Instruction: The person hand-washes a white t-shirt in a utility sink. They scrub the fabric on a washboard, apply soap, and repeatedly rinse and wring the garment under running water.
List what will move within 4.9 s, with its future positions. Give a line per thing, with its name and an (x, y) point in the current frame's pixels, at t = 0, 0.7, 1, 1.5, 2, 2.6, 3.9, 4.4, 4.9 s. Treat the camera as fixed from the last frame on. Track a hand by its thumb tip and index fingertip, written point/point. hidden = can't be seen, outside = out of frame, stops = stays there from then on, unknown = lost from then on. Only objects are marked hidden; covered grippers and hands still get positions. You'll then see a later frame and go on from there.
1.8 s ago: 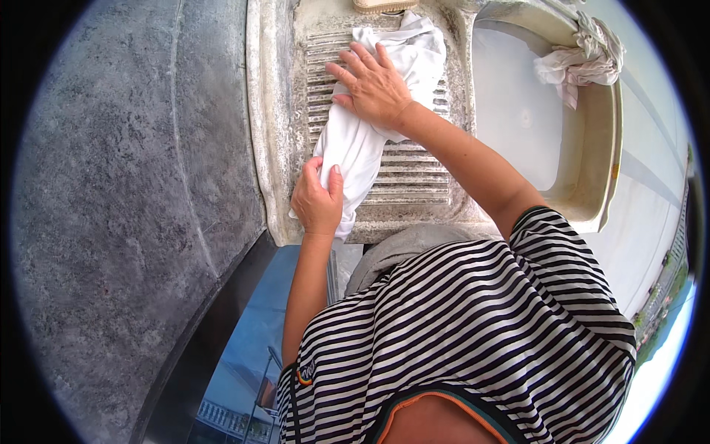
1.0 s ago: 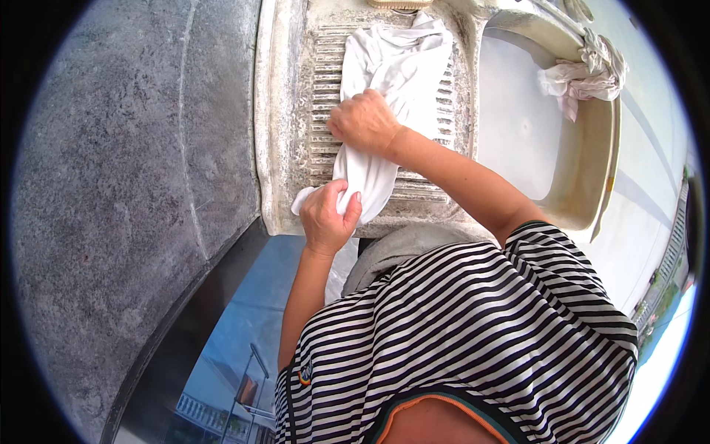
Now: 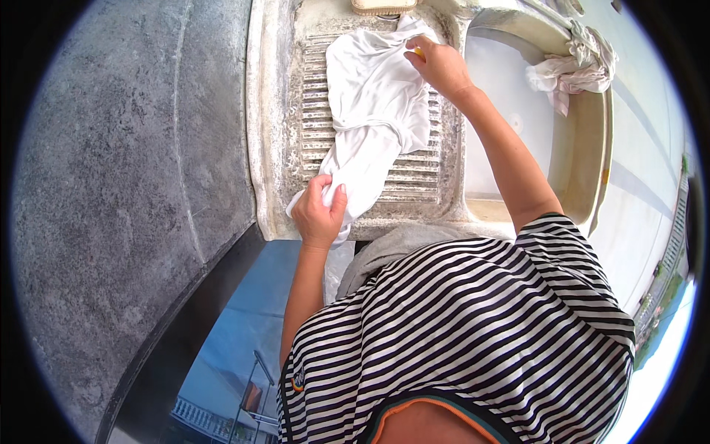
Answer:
white t-shirt: (372, 120) (380, 126) (368, 134) (370, 118) (374, 115) (370, 116) (382, 129) (380, 127) (388, 133)
small yellow soap piece: (419, 51) hidden hidden hidden (337, 131) hidden hidden hidden hidden
left hand: (343, 187)/(328, 180) (288, 203)/(273, 199) (339, 174)/(321, 155) (298, 162)/(285, 145) (306, 160)/(295, 146) (329, 146)/(302, 133) (390, 190)/(383, 176) (377, 181)/(368, 170) (358, 181)/(345, 179)
right hand: (405, 56)/(415, 55) outside (349, 127)/(367, 120) (329, 125)/(336, 122) (324, 132)/(330, 91) (415, 39)/(423, 39) (371, 114)/(366, 95) (390, 88)/(403, 77) (414, 62)/(425, 82)

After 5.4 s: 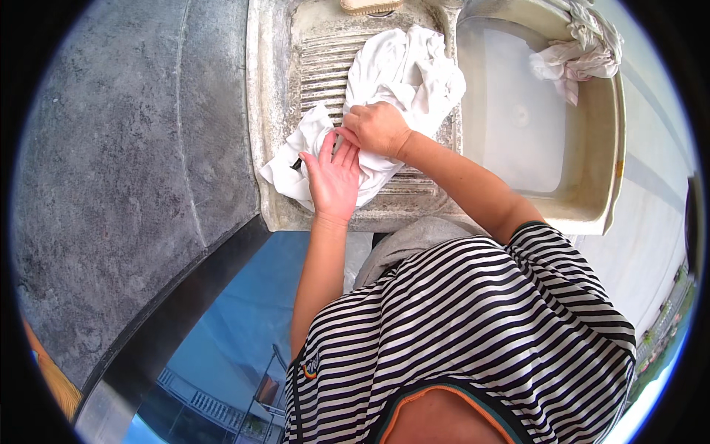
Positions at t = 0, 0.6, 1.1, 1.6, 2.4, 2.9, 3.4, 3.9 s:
white t-shirt: (383, 109) (390, 119) (394, 101) (398, 100) (387, 120) (390, 115) (398, 142) (397, 162)
left hand: (298, 150)/(334, 132) (299, 160)/(315, 142) (370, 166)/(363, 147) (366, 175)/(358, 173) (301, 127)/(320, 112) (321, 91)/(341, 100) (313, 85)/(323, 111) (342, 91)/(367, 113)
right hand: (340, 133)/(357, 128) (335, 90)/(357, 91) (464, 2)/(470, 7) outside (364, 129)/(369, 141) (293, 149)/(319, 150) (296, 168)/(304, 173) (351, 96)/(366, 106)

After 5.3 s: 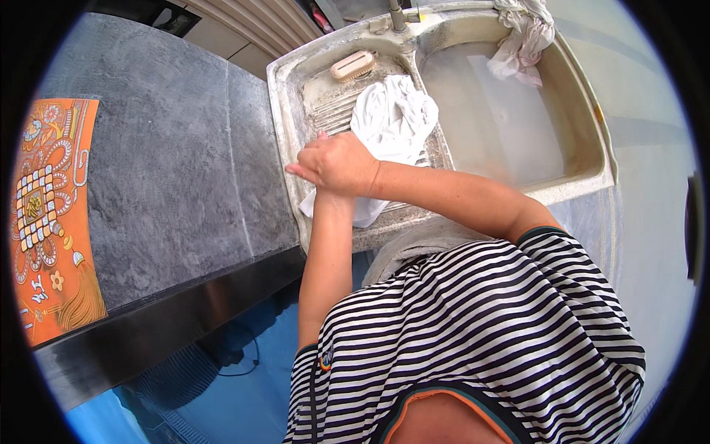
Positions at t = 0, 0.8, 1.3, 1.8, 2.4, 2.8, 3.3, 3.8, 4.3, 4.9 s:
white t-shirt: (388, 133) (373, 137) (368, 151) (379, 136) (383, 154) (368, 153) (379, 140) (375, 142) (378, 139) (376, 157)
left hand: (321, 131)/(328, 147) (326, 137)/(330, 138) (315, 149)/(323, 155) (317, 141)/(335, 140) (336, 138)/(358, 129) (306, 147)/(324, 146) (303, 147)/(316, 153) (302, 153)/(315, 162) (303, 144)/(311, 153) (319, 136)/(340, 127)
right hand: (297, 154)/(324, 156) (346, 148)/(362, 155) (375, 101)/(378, 111) (307, 159)/(324, 159) (335, 115)/(342, 115) (338, 134)/(358, 139) (304, 185)/(317, 182) (306, 193)/(311, 190) (297, 204)/(315, 193) (311, 130)/(318, 131)

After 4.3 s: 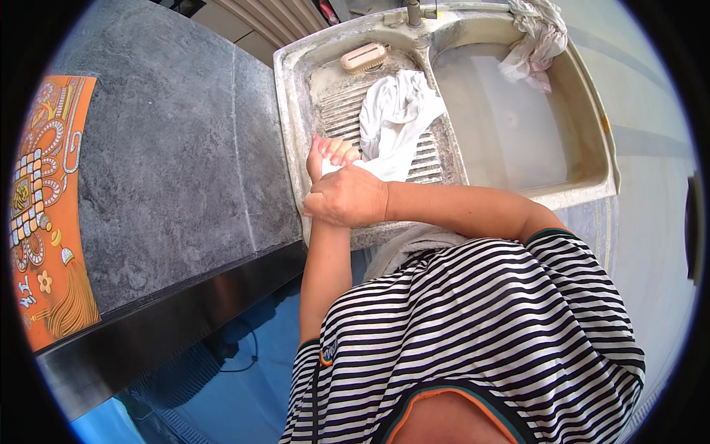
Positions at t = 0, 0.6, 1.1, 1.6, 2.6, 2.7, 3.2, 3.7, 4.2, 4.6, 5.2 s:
white t-shirt: (394, 133) (389, 151) (382, 150) (391, 138) (385, 155) (383, 154) (383, 157) (378, 146) (396, 129) (394, 133) (379, 146)
left hand: (314, 133)/(323, 143) (331, 126)/(353, 118) (333, 128)/(362, 124) (314, 142)/(329, 147) (334, 127)/(357, 118) (335, 125)/(357, 122) (355, 135)/(353, 125) (323, 131)/(340, 133) (320, 124)/(339, 120) (314, 133)/(337, 133) (304, 135)/(322, 137)
right hand: (307, 195)/(327, 186) (324, 119)/(331, 120) (329, 108)/(349, 111) (305, 183)/(330, 176) (313, 114)/(336, 119) (310, 108)/(334, 115) (364, 148)/(373, 138) (388, 95)/(395, 104) (304, 161)/(326, 157) (298, 177)/(320, 167) (365, 122)/(372, 121)

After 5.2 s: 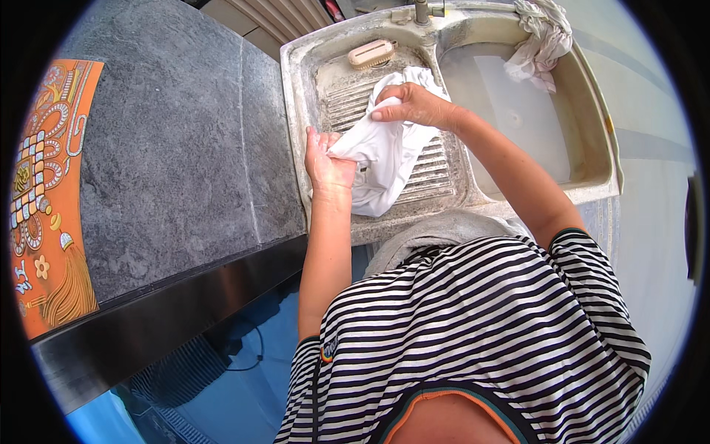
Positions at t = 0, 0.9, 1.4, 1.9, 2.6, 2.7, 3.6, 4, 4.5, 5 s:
white t-shirt: (383, 142) (407, 125) (390, 146) (402, 128) (394, 147) (389, 154) (390, 142) (405, 122) (393, 137) (406, 121)
left hand: (307, 131)/(325, 134) (332, 124)/(351, 117) (327, 122)/(343, 131) (314, 137)/(334, 140) (334, 119)/(352, 126) (303, 117)/(317, 135) (324, 144)/(334, 146) (338, 143)/(351, 140) (360, 142)/(367, 157) (354, 136)/(369, 135)
right hand: (369, 117)/(375, 117) (328, 133)/(335, 131) (340, 103)/(353, 112) (304, 153)/(327, 159) (333, 111)/(354, 115) (355, 143)/(375, 136) (358, 130)/(373, 131) (336, 148)/(349, 150) (372, 81)/(385, 94) (353, 153)/(362, 153)

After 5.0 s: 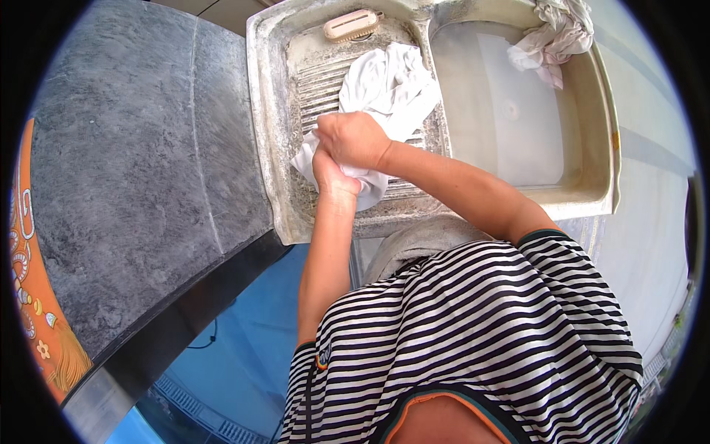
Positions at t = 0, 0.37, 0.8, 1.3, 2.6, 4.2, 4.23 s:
white t-shirt: (383, 111) (383, 104) (380, 113) (377, 116) (378, 116) (376, 126) (376, 126)
small yellow soap piece: outside outside outside hidden hidden (358, 17) (353, 20)
left hand: (321, 126)/(339, 125) (321, 138)/(331, 147) (374, 137)/(360, 131) (345, 138)/(350, 132) (346, 135)/(354, 132) (374, 171)/(363, 169) (373, 172)/(363, 169)
right hand: (318, 151)/(329, 149) (317, 189)/(327, 184) (447, 3)/(450, 4) outside outside (356, 16)/(362, 17) (351, 19)/(358, 19)

